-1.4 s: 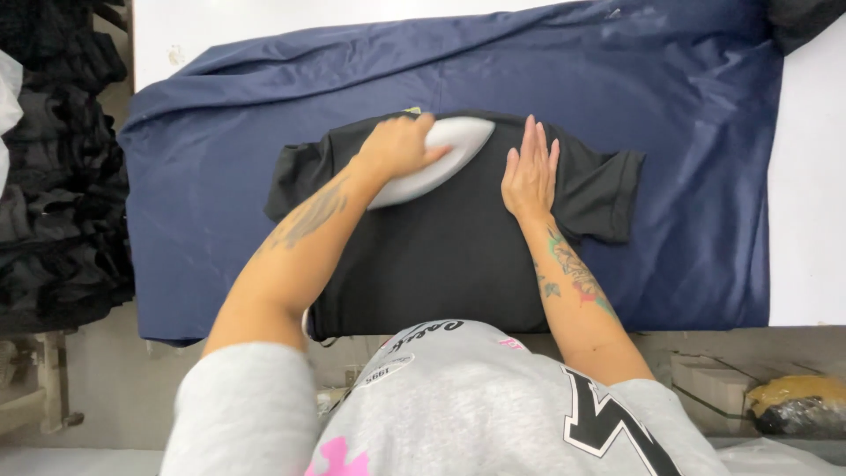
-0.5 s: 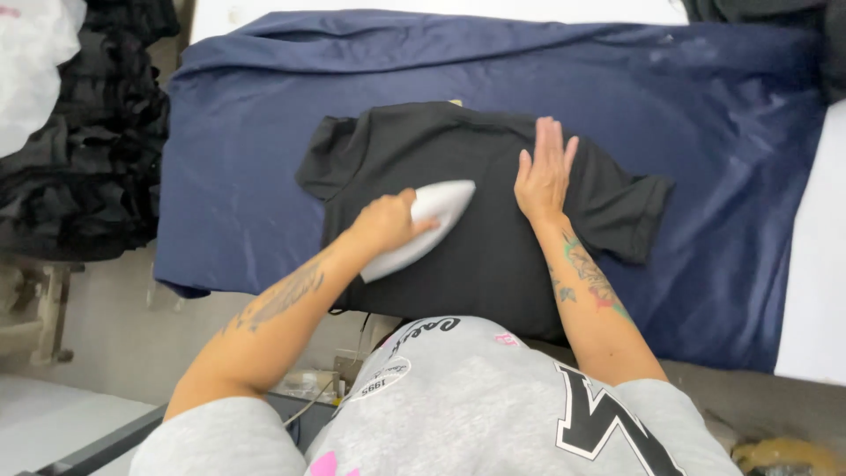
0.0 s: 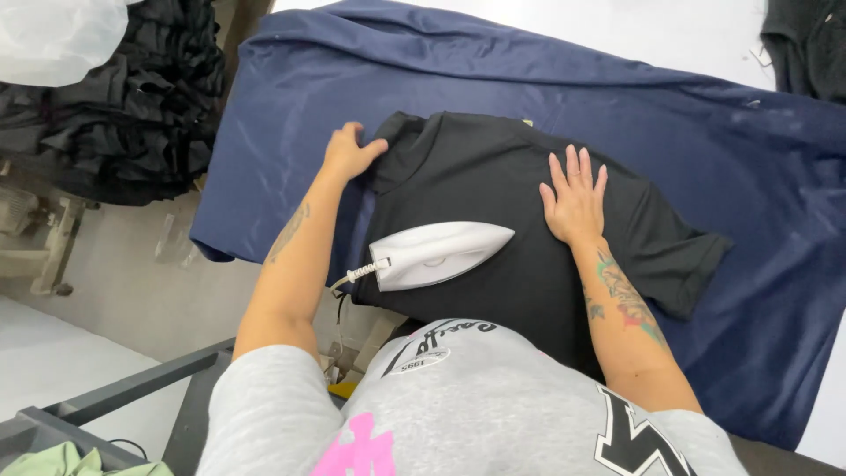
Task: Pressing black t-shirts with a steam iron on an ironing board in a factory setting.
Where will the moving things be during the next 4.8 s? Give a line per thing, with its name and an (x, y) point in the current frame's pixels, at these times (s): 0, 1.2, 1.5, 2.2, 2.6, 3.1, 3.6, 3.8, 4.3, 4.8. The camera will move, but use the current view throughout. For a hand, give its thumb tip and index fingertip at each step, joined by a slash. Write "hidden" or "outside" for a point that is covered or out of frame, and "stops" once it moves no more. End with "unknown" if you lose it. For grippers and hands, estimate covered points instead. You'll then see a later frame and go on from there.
white steam iron: (436, 254) (436, 254) (436, 254) (445, 220) (411, 143) (384, 143) (351, 142) (334, 200) (371, 165) (288, 153)
left hand: (390, 144)/(369, 135) (392, 161)/(389, 154) (363, 154)/(345, 160) (448, 219)/(462, 188) (403, 128)/(423, 95) (365, 130)/(385, 94) (342, 130)/(343, 88) (324, 188)/(324, 146) (355, 156)/(371, 116) (268, 167)/(256, 147)
right hand: (540, 185)/(551, 155) (533, 181)/(545, 151) (533, 180)/(545, 151) (537, 177)/(547, 149) (537, 179)/(548, 149) (537, 181)/(548, 151) (536, 181)/(549, 152) (536, 181)/(549, 152) (537, 181)/(549, 151) (607, 253)/(615, 239)

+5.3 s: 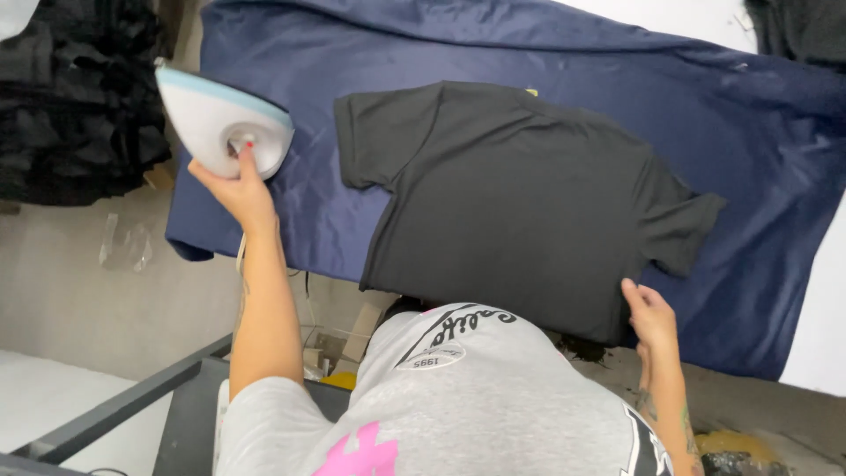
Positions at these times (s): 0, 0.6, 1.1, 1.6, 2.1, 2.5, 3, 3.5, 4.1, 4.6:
white steam iron: (227, 124) (222, 143) stops
black t-shirt: (505, 225) (505, 225) (493, 218) (767, 323) (498, 112) (498, 117) (485, 145) outside (530, 93) (511, 134)
left hand: (251, 146)/(200, 145) (274, 220)/(258, 229) (582, 275)/(572, 259) (694, 257)/(705, 241) (441, 146)/(431, 122) (495, 170)/(486, 183) (409, 203)/(422, 197) outside (372, 138)/(362, 114) (353, 226)/(357, 205)
right hand: (623, 280)/(634, 286) (630, 286)/(625, 277) (590, 286)/(585, 275) (690, 193)/(703, 173) (620, 204)/(646, 196) (621, 245)/(624, 238) (562, 261)/(552, 242) outside (626, 213)/(647, 205) (609, 282)/(623, 276)

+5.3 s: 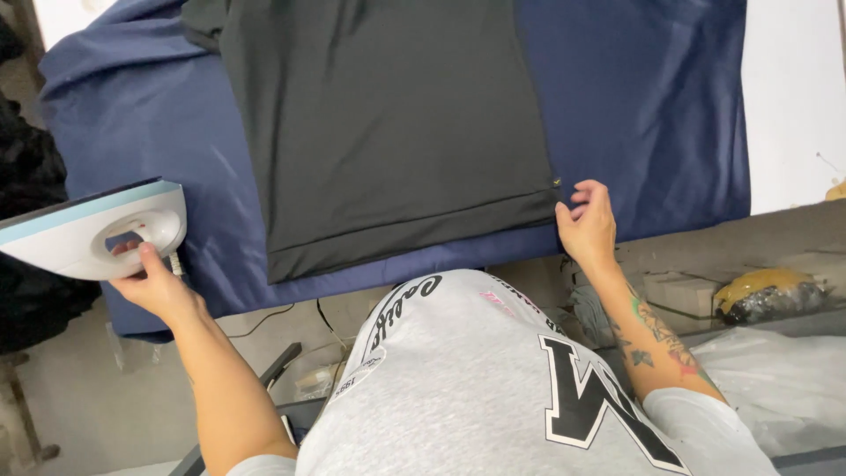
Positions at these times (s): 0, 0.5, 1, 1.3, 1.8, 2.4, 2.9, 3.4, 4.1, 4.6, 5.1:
white steam iron: (103, 231) (319, 187) (495, 60) (488, 158) (475, 197) (498, 206) (299, 234) (253, 99) (476, 3) (335, 116) (280, 135)
left hand: (144, 248)/(106, 251) (303, 192)/(279, 175) (493, 45)/(480, 28) (477, 155)/(470, 132) (461, 196)/(457, 172) (480, 227)/(494, 205) (287, 248)/(273, 234) (247, 98)/(225, 90) outside (328, 122)/(321, 101) (267, 130)/(257, 114)
right hand: (561, 209)/(573, 194) (639, 212)/(636, 208) (549, 217)/(565, 206) (554, 226)/(545, 215) (595, 211)/(595, 220) (654, 169)/(638, 167) (461, 197)/(469, 156) (478, 219)/(487, 177) (481, 222)/(496, 183) (485, 224)/(496, 182) (456, 176)/(465, 131)

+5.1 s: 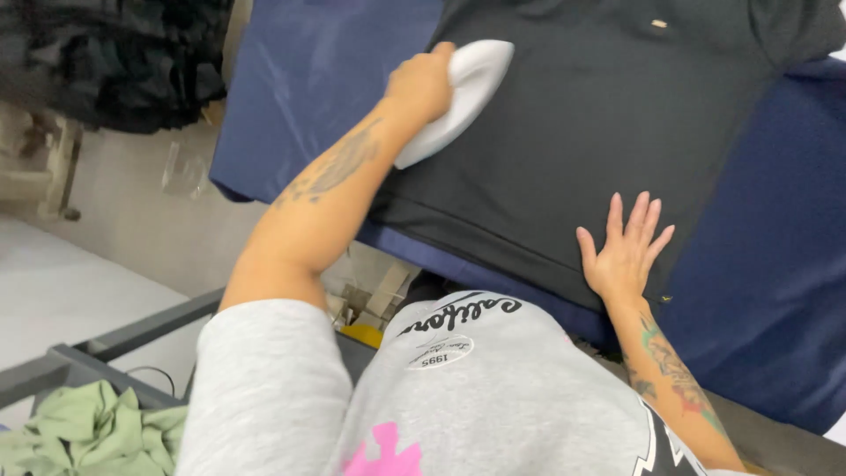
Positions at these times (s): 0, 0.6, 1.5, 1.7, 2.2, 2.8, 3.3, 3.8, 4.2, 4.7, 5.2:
white steam iron: (456, 99) (402, 220) (305, 70) (306, 53) (295, 65) (295, 65) (335, 64) (503, 164) (632, 136) (655, 147) (662, 176)
black t-shirt: (571, 112) (571, 112) (575, 110) (575, 99) (567, 152) (533, 229) (531, 225) (536, 229) (536, 229) (546, 231) (554, 236)
left hand: (443, 85)/(444, 65) (390, 231)/(413, 209) (312, 82)/(276, 74) (318, 100)/(277, 92) (356, 228)/(351, 228) (305, 178)/(263, 164) (335, 99)/(304, 79) (522, 172)/(521, 153) (684, 140)/(708, 101) (696, 152)/(734, 123) (689, 178)/(740, 162)
right hand: (579, 229)/(616, 196) (585, 232)/(620, 198) (667, 248)/(692, 248) (680, 231)/(688, 238) (660, 308)/(682, 311) (667, 326)/(682, 346) (782, 240)/(807, 247) (645, 98)/(663, 99) (719, 166)/(731, 172) (744, 181)/(754, 192) (790, 234)/(799, 237)

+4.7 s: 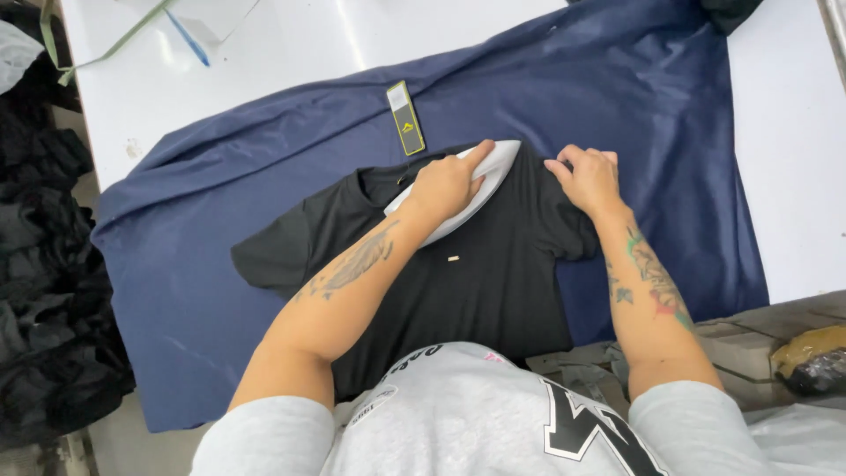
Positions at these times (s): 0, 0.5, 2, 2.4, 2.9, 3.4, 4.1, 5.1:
white steam iron: (456, 192) (467, 215) (565, 223) (574, 190) (507, 188) (502, 289) (333, 310) (349, 202)
left hand: (478, 182)/(486, 147) (477, 212)/(502, 178) (578, 226)/(603, 226) (594, 172)/(606, 169) (535, 177)/(519, 152) (533, 305)/(521, 280) (337, 308)/(319, 285) (342, 187)/(341, 150)
right hand: (546, 164)/(563, 164) (603, 184)/(618, 176) (675, 328)/(670, 326) (672, 339)/(668, 338) (600, 206)/(614, 204) (665, 200)/(667, 213) (441, 236)/(453, 190) (448, 200)/(465, 154)

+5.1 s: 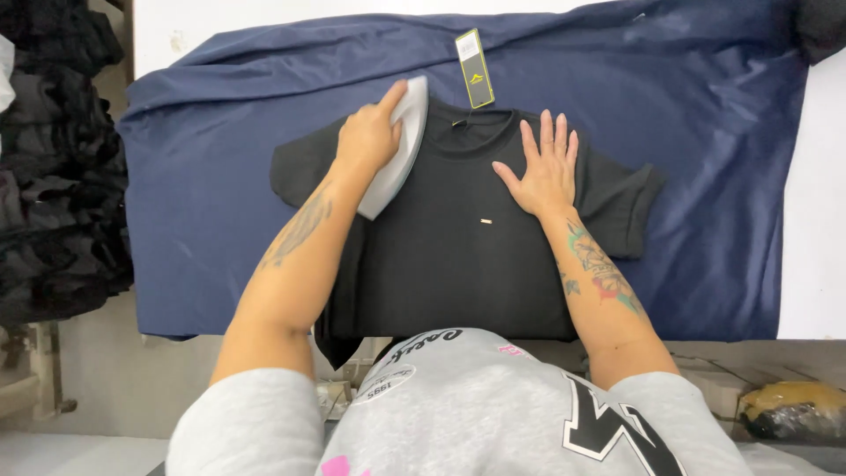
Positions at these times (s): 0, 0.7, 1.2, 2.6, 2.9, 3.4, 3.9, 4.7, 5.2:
white steam iron: (393, 145) (396, 183) (472, 149) (408, 141) (381, 169) (383, 250) (383, 250) (383, 250) (317, 180)
left hand: (394, 125)/(403, 86) (403, 172)/(417, 131) (489, 140)/(521, 110) (401, 120)/(420, 80) (381, 151)/(385, 108) (369, 197)/(373, 176) (364, 201)/(363, 196) (342, 200)/(326, 198) (306, 184)/(298, 155)
right hand: (497, 163)/(525, 121) (500, 156)/(526, 118) (580, 133)/(584, 113) (490, 169)/(501, 124) stops

